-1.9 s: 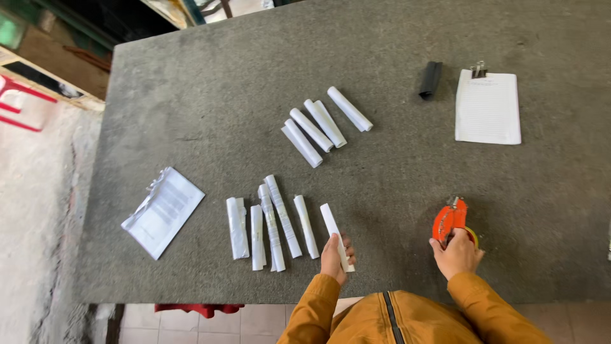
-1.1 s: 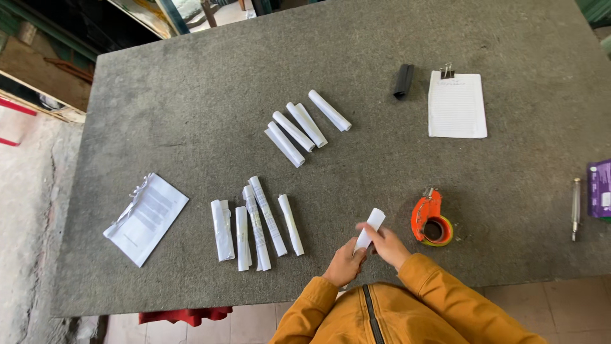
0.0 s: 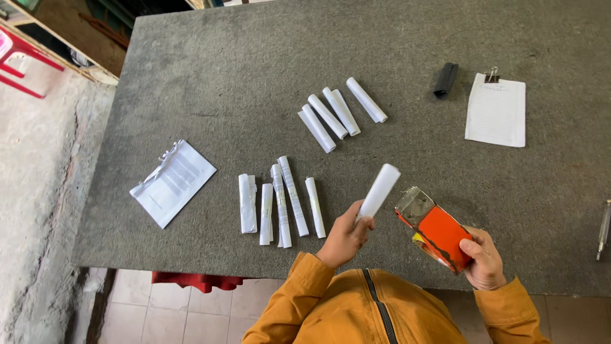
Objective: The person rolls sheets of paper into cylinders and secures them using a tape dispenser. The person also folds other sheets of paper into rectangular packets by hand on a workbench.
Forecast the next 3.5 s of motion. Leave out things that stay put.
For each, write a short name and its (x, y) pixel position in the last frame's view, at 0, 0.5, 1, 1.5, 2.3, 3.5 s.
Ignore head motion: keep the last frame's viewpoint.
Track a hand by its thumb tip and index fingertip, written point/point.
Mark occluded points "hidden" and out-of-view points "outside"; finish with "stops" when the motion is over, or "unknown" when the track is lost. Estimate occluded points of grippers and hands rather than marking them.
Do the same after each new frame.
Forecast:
orange tape dispenser: (435, 229) (420, 227) (410, 225) (400, 227) (424, 227) (398, 219)
rolled white paper: (375, 199) (386, 186) (377, 185) (368, 188) (356, 197) (362, 191)
left hand: (369, 217)/(374, 215) (370, 209)/(382, 188) (365, 198)/(368, 204) (357, 198)/(358, 209) (348, 193)/(364, 200) (360, 204)/(352, 209)
right hand: (460, 240)/(459, 254) (442, 234)/(455, 243) (429, 236)/(437, 239) (421, 238)/(436, 243) (443, 232)/(440, 233) (410, 226)/(416, 227)

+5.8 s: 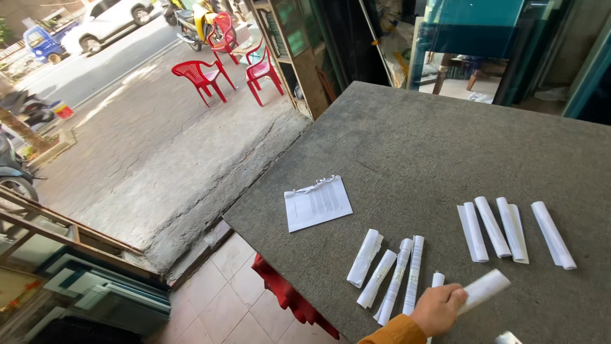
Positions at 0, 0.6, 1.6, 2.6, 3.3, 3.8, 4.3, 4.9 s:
rolled white paper: (475, 295) (480, 329) (491, 324) outside (503, 342) (469, 300) (462, 308) (462, 308)
rolled white paper: (473, 232) (473, 232) (473, 232) (473, 232) (473, 232) (473, 232) (470, 237) (511, 309)
left hand: (465, 293)/(465, 309) (485, 339)/(468, 329) (490, 303)/(504, 321) (493, 316)/(512, 322) (497, 336)/outside (465, 304)/(466, 289) (464, 249)/(487, 247) (511, 306)/(507, 308)

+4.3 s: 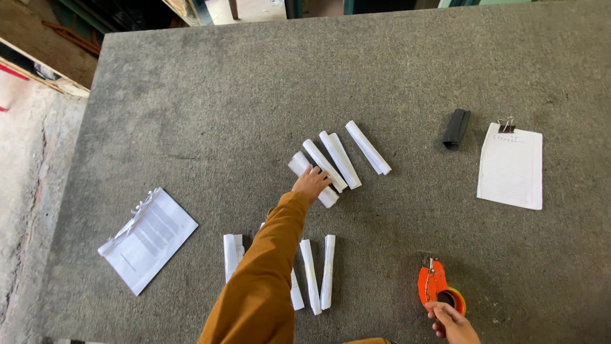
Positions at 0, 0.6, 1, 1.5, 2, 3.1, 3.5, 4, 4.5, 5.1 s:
orange tape dispenser: (437, 286) (437, 286) (437, 286) (437, 286) (437, 286) (437, 286) (439, 280) (430, 318) outside (435, 342)
rolled white paper: (313, 180) (360, 256) (357, 284) (361, 271) (360, 260) (340, 276) (339, 287) (375, 291) (402, 306) (415, 333)
left hand: (314, 192)/(329, 181) (360, 246)/(359, 246) (361, 278)/(352, 270) (363, 273)/(356, 266) (359, 249)/(364, 253) (336, 262)/(339, 265) (330, 275)/(349, 273) (367, 290)/(378, 272) (386, 317)/(395, 293) (387, 339)/(407, 315)
right hand: (438, 304)/(426, 306) (365, 257)/(363, 268) (365, 286)/(369, 293) unknown

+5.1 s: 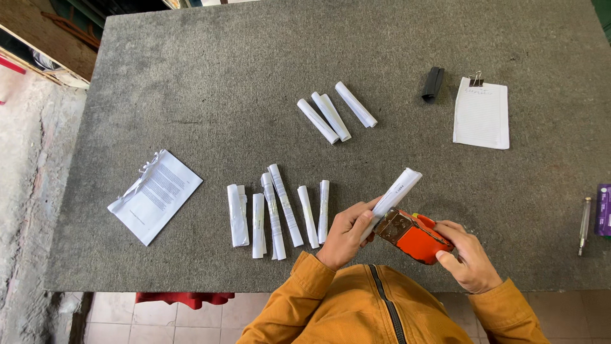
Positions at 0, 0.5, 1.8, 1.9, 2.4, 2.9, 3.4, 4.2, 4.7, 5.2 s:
orange tape dispenser: (413, 238) (412, 239) (419, 239) (415, 238) (402, 231) (395, 227) (411, 235) (415, 244) (417, 239) (406, 238)
rolled white paper: (391, 199) (385, 201) (375, 220) (371, 220) (365, 210) (357, 204) (366, 213) (362, 212) (364, 216) (368, 213)
left hand: (370, 210)/(387, 198) (373, 214)/(380, 203) (369, 217)/(367, 224) (367, 217)/(369, 225) (358, 206)/(362, 208) (351, 214)/(353, 203) (360, 219)/(369, 213) (356, 218)/(362, 213) (358, 219)/(368, 213) (365, 218)/(361, 223)
right hand: (441, 253)/(426, 236) (438, 253)/(425, 232) (428, 248)/(432, 235) (425, 247)/(433, 236) (414, 242)/(421, 224) (403, 228)/(412, 216) (425, 237)/(413, 233) (425, 250)/(430, 254) (427, 243)/(439, 253) (414, 240)/(427, 249)

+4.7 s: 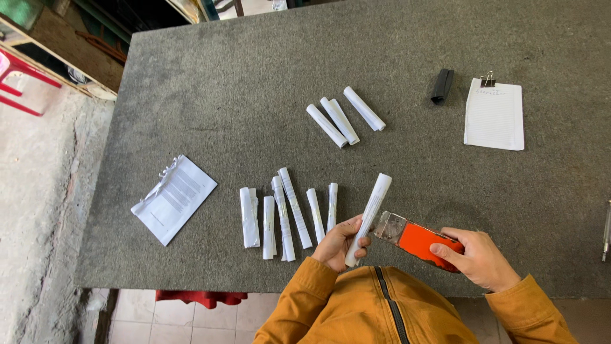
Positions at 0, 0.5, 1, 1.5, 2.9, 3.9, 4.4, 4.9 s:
orange tape dispenser: (420, 241) (409, 240) (417, 245) (421, 243) hidden (474, 239) (474, 241) (473, 245)
rolled white paper: (368, 218) (372, 215) (368, 219) (361, 224) (349, 212) (326, 206) (304, 168) (326, 209)
left hand: (362, 221)/(373, 215) (369, 220)/(365, 225) (362, 218)/(360, 222) (364, 223)/(368, 221) (351, 221)/(343, 222) (325, 194)/(331, 205) (309, 171)/(303, 169) (318, 136)/(327, 122)
right hand: (432, 246)/(446, 256) (419, 242)/(433, 252) (430, 253)/(430, 252) (430, 248)/(451, 257) unknown

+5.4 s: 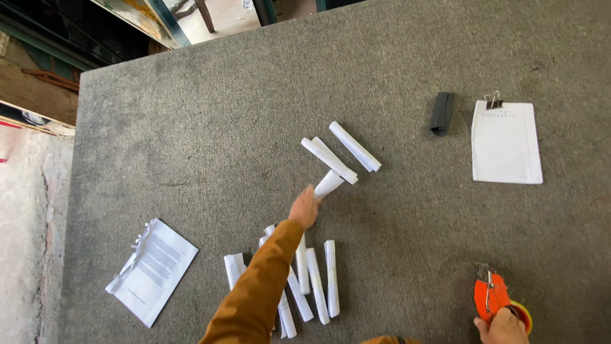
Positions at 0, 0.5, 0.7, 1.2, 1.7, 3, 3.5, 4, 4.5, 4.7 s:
rolled white printed paper: (324, 188) (338, 235) (358, 262) (374, 283) (390, 290) (414, 281) (416, 286) (417, 293) (410, 288) (409, 286)
left hand: (320, 201)/(314, 191) (336, 226)/(342, 223) (356, 251)/(361, 249) (383, 280)/(383, 272) (396, 290)/(397, 278) (389, 304)/(380, 278) (394, 304)/(398, 297) (402, 310)/(403, 304) stops
right hand: (474, 318)/(502, 312) (403, 276)/(393, 272) (389, 286)/(376, 290) (413, 279)/(396, 296) (429, 310)/(414, 282) (426, 295)/(422, 280) (425, 311)/(425, 300) (428, 319)/(424, 307) (418, 314)/(419, 306) (419, 317)/(421, 308)

